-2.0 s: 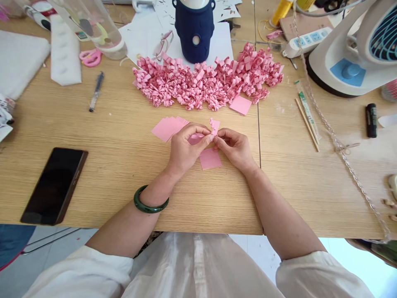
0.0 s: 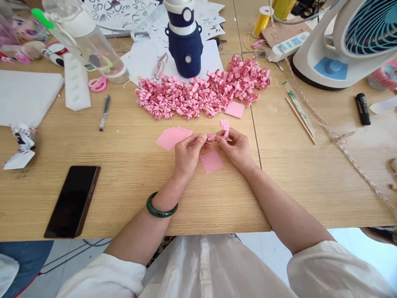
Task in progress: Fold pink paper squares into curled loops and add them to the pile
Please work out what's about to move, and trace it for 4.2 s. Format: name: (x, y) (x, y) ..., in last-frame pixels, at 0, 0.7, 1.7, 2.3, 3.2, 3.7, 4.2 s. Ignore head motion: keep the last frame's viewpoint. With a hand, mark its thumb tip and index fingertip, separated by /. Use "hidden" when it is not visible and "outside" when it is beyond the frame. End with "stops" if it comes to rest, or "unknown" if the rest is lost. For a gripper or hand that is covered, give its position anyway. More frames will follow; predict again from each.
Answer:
left hand: (208, 133)/(211, 137) (210, 136)/(211, 138) (212, 137)/(214, 139) (214, 139)/(215, 140) (211, 139)/(209, 142) (214, 137)/(211, 138) (215, 139)/(212, 139)

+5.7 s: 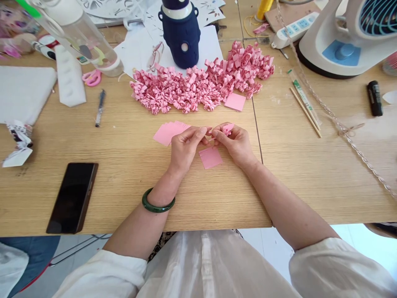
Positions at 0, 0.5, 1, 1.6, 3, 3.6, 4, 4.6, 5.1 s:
partly curled pink paper: (226, 130) (219, 128) (216, 126) (214, 127) (218, 124) (217, 124) (215, 125) (213, 126) (218, 123)
left hand: (206, 128)/(212, 130) (207, 131)/(205, 133) (205, 128)/(202, 135) (210, 129)/(202, 136) (208, 130)/(209, 132) (207, 132)/(208, 135) (209, 133)/(205, 134) (209, 134)/(203, 137) (207, 129)/(206, 133)
right hand: (211, 130)/(214, 134) (207, 135)/(211, 133) (218, 123)/(215, 135) (216, 126)/(214, 137) (218, 124)/(216, 135) (216, 124)/(215, 136) (214, 126)/(213, 137) (211, 130)/(212, 138) (217, 124)/(218, 134)

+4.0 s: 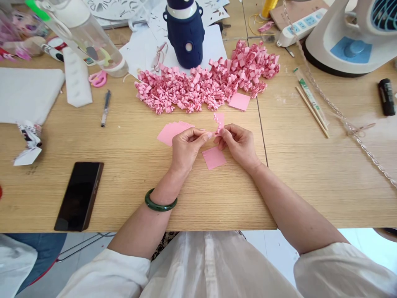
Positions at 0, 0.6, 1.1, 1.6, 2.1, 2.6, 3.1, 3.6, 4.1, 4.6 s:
left hand: (213, 133)/(209, 134) (213, 134)/(207, 137) (211, 129)/(210, 133) (204, 127)/(208, 121) (215, 131)/(216, 130) (215, 130)/(218, 131) (212, 131)/(215, 134) (211, 133)/(210, 136) (211, 134)/(208, 138) (206, 125)/(213, 127)

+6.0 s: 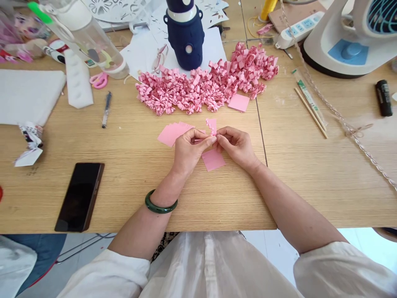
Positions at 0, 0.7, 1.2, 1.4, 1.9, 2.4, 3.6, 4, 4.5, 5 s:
left hand: (216, 137)/(208, 138) (202, 125)/(205, 126) (214, 133)/(216, 133) (213, 134)/(217, 133) (214, 133)/(217, 137) (212, 135)/(213, 138) (204, 124)/(210, 129) (213, 134)/(214, 132) (210, 135)/(212, 135) (211, 135)/(212, 136)
right hand: (213, 135)/(214, 139) (217, 128)/(219, 136) (216, 129)/(217, 136) (214, 130)/(216, 137) (213, 131)/(218, 135) (214, 132)/(216, 137) (215, 131)/(218, 138) (213, 132)/(217, 139) stops

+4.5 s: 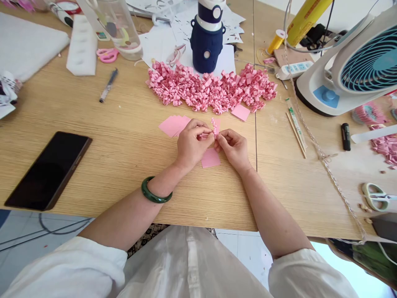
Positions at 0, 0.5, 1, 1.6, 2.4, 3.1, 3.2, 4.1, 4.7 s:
partly curled pink paper: (215, 129) (216, 128) (225, 125) (231, 127) (237, 129) (234, 133) (233, 134) (238, 131) (235, 129)
left hand: (213, 134)/(214, 134) (214, 133)/(215, 135) (214, 125)/(214, 128) (219, 129)/(217, 132) (220, 136)/(220, 136) (213, 135)/(213, 138) (213, 135)/(212, 140) (224, 133)/(221, 134) (221, 133)/(218, 135)
right hand: (216, 133)/(218, 141) (217, 132)/(218, 140) (226, 126)/(226, 136) (224, 128)/(225, 137) (221, 130)/(223, 134) (216, 135)/(218, 137) (216, 135)/(217, 138) (222, 132)/(223, 136) (220, 132)/(220, 136)

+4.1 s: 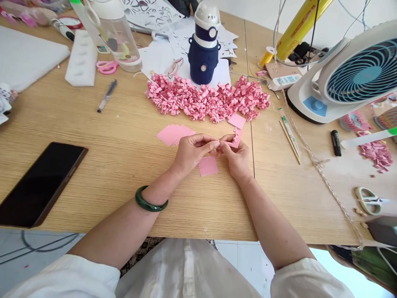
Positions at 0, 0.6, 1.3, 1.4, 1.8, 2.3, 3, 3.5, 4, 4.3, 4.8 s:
left hand: (221, 142)/(218, 143) (218, 142)/(216, 144) (218, 141)/(218, 142) (218, 141)/(217, 142) (217, 142)/(216, 141) (213, 142)/(212, 144) (215, 144)/(224, 140) (218, 139)/(220, 136) (219, 141)/(219, 141) (219, 143)/(217, 144) (217, 137)/(216, 139)

